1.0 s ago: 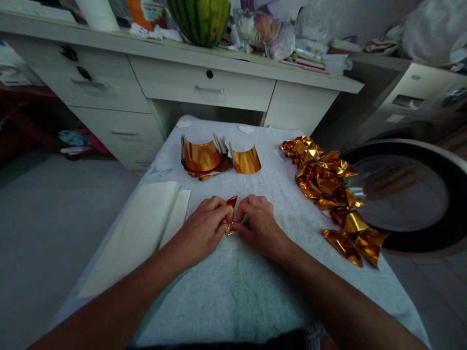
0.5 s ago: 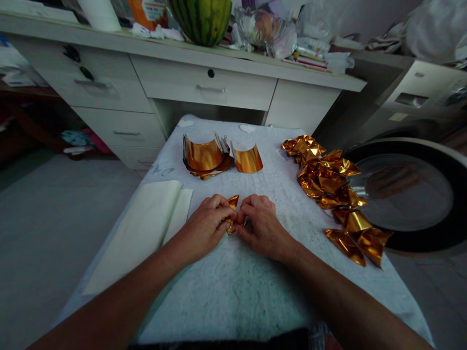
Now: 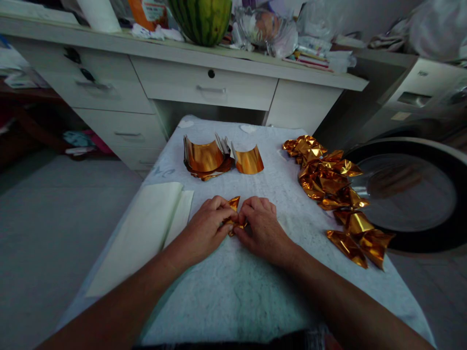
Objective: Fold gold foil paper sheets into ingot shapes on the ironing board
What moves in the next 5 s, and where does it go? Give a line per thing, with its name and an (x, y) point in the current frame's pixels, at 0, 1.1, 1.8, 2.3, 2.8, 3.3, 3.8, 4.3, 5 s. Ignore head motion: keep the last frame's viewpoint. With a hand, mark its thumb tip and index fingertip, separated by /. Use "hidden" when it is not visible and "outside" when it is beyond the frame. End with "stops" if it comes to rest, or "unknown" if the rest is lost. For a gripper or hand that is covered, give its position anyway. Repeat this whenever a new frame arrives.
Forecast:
gold foil paper sheet: (234, 216) (234, 214) (235, 216) (234, 217) (235, 217) (236, 221) (236, 222) (245, 213) (249, 226)
left hand: (230, 224)/(238, 224) (234, 224)/(239, 228) (233, 224)/(240, 226) (231, 224)/(234, 212) (231, 224)/(231, 205) (233, 228)/(241, 213) (232, 231)/(235, 199) (233, 217)/(230, 217) (237, 217)/(236, 228)
right hand: (236, 228)/(241, 225) (234, 230)/(240, 223) (253, 223)/(244, 210) (256, 207)/(254, 200) (250, 207)/(244, 196) (245, 202)/(238, 201) (247, 210)/(242, 210) (251, 208)/(258, 208) (252, 209)/(253, 216)

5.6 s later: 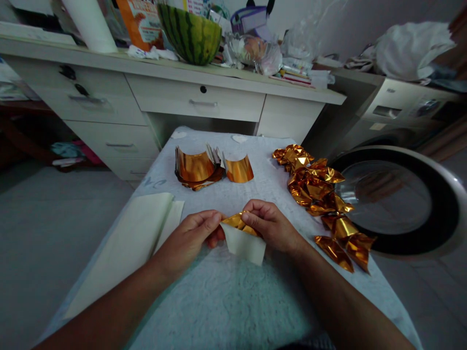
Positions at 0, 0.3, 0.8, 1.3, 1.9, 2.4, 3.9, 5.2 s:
gold foil paper sheet: (243, 236) (241, 235) (238, 244) (238, 245) (243, 251) (245, 249) (225, 217) (227, 216)
left hand: (223, 215)/(225, 233) (224, 216)/(223, 231) (227, 221)/(224, 234) (231, 229)/(221, 243) (235, 236)/(229, 249) (233, 236)/(224, 249) (212, 224)/(218, 203) (223, 243)/(226, 235)
right hand: (240, 214)/(245, 222) (241, 214)/(244, 221) (234, 218)/(239, 226) (232, 224)/(235, 228) (232, 226)/(237, 231) (238, 215)/(242, 221) (236, 235)/(233, 228) (237, 236)/(230, 232)

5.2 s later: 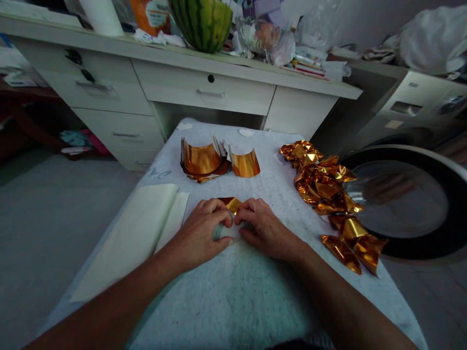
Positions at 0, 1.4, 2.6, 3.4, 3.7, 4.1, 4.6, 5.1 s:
left hand: (227, 237)/(230, 229) (226, 232)/(231, 224) (228, 220)/(228, 225) stops
right hand: (242, 231)/(234, 227) (235, 230)/(232, 225) (245, 219)/(239, 214) (243, 222)/(237, 213) (247, 212)/(237, 213) (241, 219)/(236, 213) (246, 222)/(233, 211) (243, 217)/(234, 210)

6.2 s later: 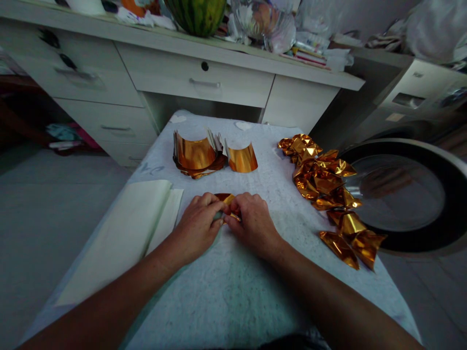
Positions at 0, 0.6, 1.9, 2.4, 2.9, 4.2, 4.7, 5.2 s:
left hand: (220, 218)/(228, 214) (215, 221)/(229, 214) (210, 202)/(215, 196) (218, 209)/(224, 207) (216, 221)/(228, 210) (223, 215)/(221, 219) (222, 213)/(216, 216) (221, 212)/(213, 218)
right hand: (227, 216)/(231, 213) (239, 219)/(232, 212) (233, 221)/(232, 223) (245, 215)/(240, 218) (245, 214)/(240, 218) (244, 212)/(243, 218) (244, 210)/(247, 216) (244, 210)/(249, 215)

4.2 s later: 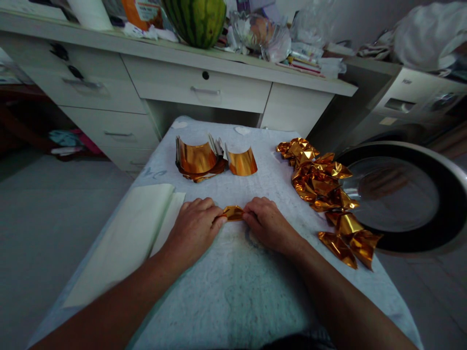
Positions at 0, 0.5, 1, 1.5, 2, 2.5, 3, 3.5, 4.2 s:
left hand: (224, 217)/(222, 221) (223, 215)/(217, 219) (222, 215)/(214, 220) (221, 215)/(215, 221) (222, 214)/(226, 216) (213, 217)/(227, 216) stops
right hand: (244, 214)/(244, 220) (245, 212)/(247, 218) (245, 212)/(249, 217) (245, 212)/(250, 218) (245, 215)/(237, 219) (224, 216)/(234, 216) (224, 218)/(232, 213) (239, 215)/(241, 197) (251, 212)/(248, 191)

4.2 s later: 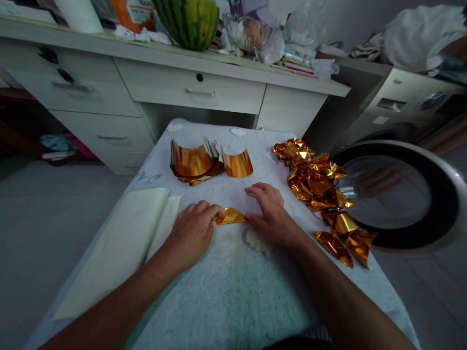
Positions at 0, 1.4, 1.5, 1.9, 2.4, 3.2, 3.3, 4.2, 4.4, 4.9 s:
left hand: (212, 220)/(223, 218) (212, 230)/(222, 230) (210, 234)/(220, 232) (205, 239)/(217, 227) (220, 227)/(221, 220) (222, 219)/(223, 218) (222, 217)/(223, 218) (217, 215)/(224, 210) (217, 216)/(224, 213) (217, 216)/(222, 216)
right hand: (248, 214)/(244, 193) (229, 218)/(229, 214) (232, 218)/(227, 214) (241, 216)/(229, 212) (242, 222)/(238, 214) (240, 215)/(236, 217) (240, 214)/(236, 218) (240, 212)/(237, 214) stops

